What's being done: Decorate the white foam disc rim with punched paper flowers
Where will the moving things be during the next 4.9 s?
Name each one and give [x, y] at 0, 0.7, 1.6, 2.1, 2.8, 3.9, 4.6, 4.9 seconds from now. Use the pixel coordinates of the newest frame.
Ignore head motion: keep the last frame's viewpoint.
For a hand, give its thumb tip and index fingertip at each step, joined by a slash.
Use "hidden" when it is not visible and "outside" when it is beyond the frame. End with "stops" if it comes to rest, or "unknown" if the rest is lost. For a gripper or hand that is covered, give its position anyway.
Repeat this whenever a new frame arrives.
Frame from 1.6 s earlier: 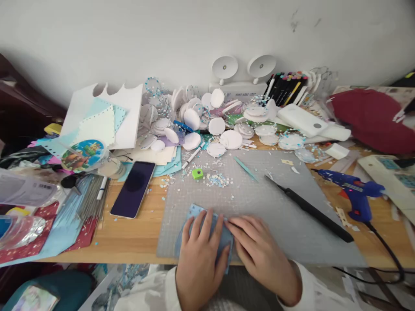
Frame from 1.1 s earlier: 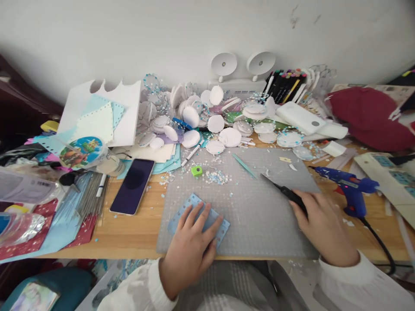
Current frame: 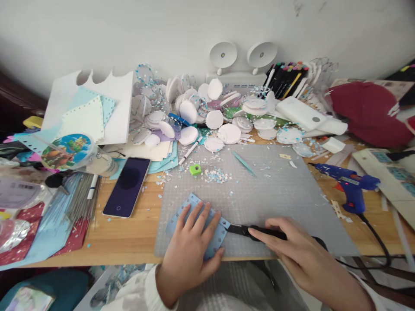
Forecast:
light blue punched paper sheet: [198, 228] [198, 226] [209, 233] [208, 234] [212, 243] hidden [211, 245] [210, 242]
narrow blue punched paper strip: hidden hidden hidden hidden [226, 238] [226, 238] [222, 249] [210, 258]
black utility knife: [274, 234] [271, 229] [275, 233] [260, 221] [262, 225] [257, 218] [259, 204] [295, 197]
left hand: [220, 250]/[222, 213] [220, 249]/[223, 214] [219, 255]/[221, 214] [218, 254]/[221, 214] [223, 260]/[220, 213] unknown
right hand: [273, 244]/[247, 230] [275, 238]/[246, 225] [275, 240]/[244, 230] [260, 227]/[235, 218] [262, 230]/[234, 222] [256, 223]/[230, 212] [259, 210]/[242, 195] [296, 199]/[287, 184]

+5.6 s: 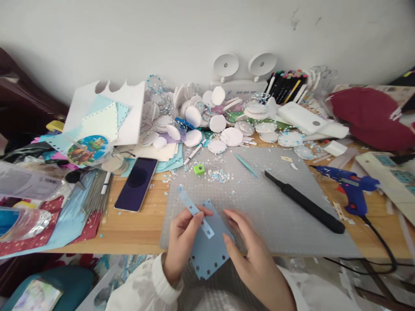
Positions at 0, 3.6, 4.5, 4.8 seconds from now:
light blue punched paper sheet: [209, 246] [211, 249] [202, 213] [202, 213]
small green flower punch: [199, 169] [199, 169] [242, 178] [221, 232]
right hand: [227, 234]/[225, 212] [218, 218]/[223, 231] [239, 179]/[231, 173] [224, 241]/[211, 226]

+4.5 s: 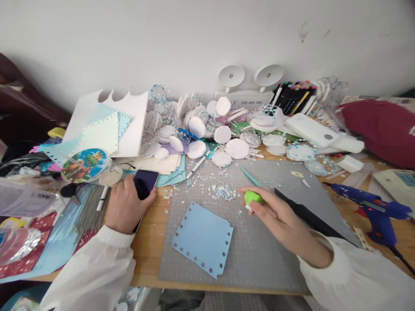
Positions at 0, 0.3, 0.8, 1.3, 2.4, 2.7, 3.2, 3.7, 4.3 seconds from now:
light blue punched paper sheet: [203, 238] [203, 238] [203, 238] [203, 238] [221, 234] [220, 226] [224, 234] [224, 238] [224, 240]
small green flower punch: [252, 200] [231, 265] [242, 264] [243, 265] [231, 201] [232, 197] [234, 199] [227, 205] [229, 208]
left hand: [154, 188]/[135, 176] [153, 187]/[136, 175] [151, 190]/[132, 174] [156, 190]/[137, 174] [218, 201]/[217, 203] [217, 201]/[217, 201] [219, 203]/[210, 218] [219, 207]/[217, 220] [220, 210]/[221, 220]
right hand: [250, 203]/[240, 193] [234, 279]/[218, 259] [244, 283]/[226, 262] [246, 284]/[227, 262] [230, 212]/[227, 198] [230, 209]/[231, 194] [231, 210]/[231, 194] [225, 218]/[221, 201] [223, 222]/[221, 208]

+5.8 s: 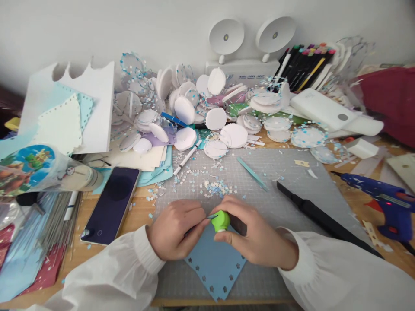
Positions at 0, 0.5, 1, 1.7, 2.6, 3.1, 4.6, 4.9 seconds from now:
light blue punched paper sheet: [216, 261] [218, 258] [221, 246] [224, 245] [224, 245] [225, 246] [225, 251] [223, 248]
small green flower punch: [220, 221] [221, 220] [214, 222] [215, 226] [215, 225] [216, 227] [217, 230] [216, 225]
teal tweezers: [252, 173] [252, 173] [252, 173] [255, 168] [243, 200] [239, 201] [272, 174] [254, 164]
left hand: [207, 221]/[200, 235] [209, 223]/[203, 232] [214, 229]/[216, 214] [214, 232]/[221, 218] [217, 232]/[221, 216] [219, 235]/[222, 217] [223, 248]/[225, 218] [220, 243]/[224, 214]
right hand: [214, 234]/[213, 220] [215, 238]/[213, 217] [226, 217]/[223, 199] [257, 176]/[257, 171] [234, 205]/[235, 205] [230, 202]/[235, 204] [260, 177]/[258, 170] [255, 175]/[259, 159]

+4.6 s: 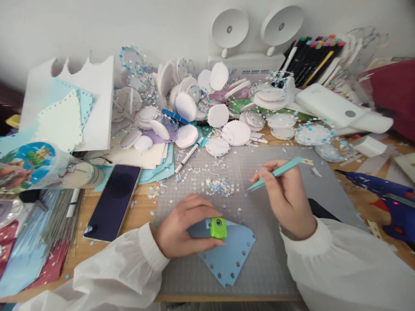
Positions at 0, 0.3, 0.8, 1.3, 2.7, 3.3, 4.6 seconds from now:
light blue punched paper sheet: [226, 250] [224, 246] [219, 247] [218, 246] [219, 243] [220, 257] [219, 265]
small green flower punch: [219, 228] [218, 224] [225, 216] [229, 213] [230, 215] [224, 223] [221, 226]
teal tweezers: [276, 173] [257, 163] [263, 169] stops
left hand: [224, 246]/[227, 217] [222, 242]/[226, 213] [222, 236]/[221, 207] [209, 211]/[212, 214] [210, 214]/[215, 215] [231, 259]/[210, 226] [230, 250]/[207, 233]
right hand: [262, 175]/[261, 168] [257, 174]/[262, 157] [224, 227]/[218, 206] [227, 224]/[222, 200] [223, 227]/[222, 213] [219, 234]/[217, 225] [219, 234]/[214, 227]

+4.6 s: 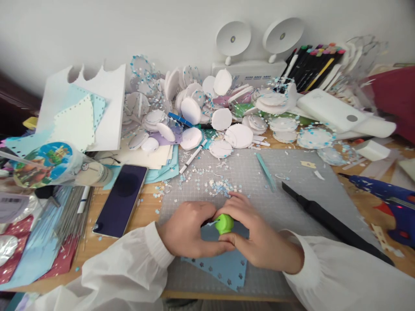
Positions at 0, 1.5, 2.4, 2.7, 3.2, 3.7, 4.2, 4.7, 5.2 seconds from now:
light blue punched paper sheet: [222, 262] [231, 229] [233, 235] [233, 236] [234, 236] [235, 235] [234, 232] [235, 264] [235, 268]
small green flower punch: [224, 225] [222, 220] [223, 223] [223, 223] [223, 225] [224, 226] [220, 219] [223, 247] [224, 250]
teal tweezers: [266, 171] [259, 166] [256, 202] [254, 208] [248, 200] [259, 182] [278, 164] [264, 172] [264, 172]
left hand: [233, 247]/[210, 231] [227, 234]/[224, 213] [227, 234]/[227, 216] [227, 233]/[227, 216] [227, 233]/[227, 216] [228, 236]/[228, 216] [228, 238]/[223, 217] [233, 274]/[228, 244] [235, 278]/[227, 251]
right hand: [222, 232]/[218, 225] [263, 173]/[264, 170] [245, 209]/[241, 208] [244, 214]/[238, 213] [240, 206]/[237, 208] [251, 186]/[248, 185] [268, 171]/[270, 161] [230, 210]/[215, 199] [228, 207]/[214, 188]

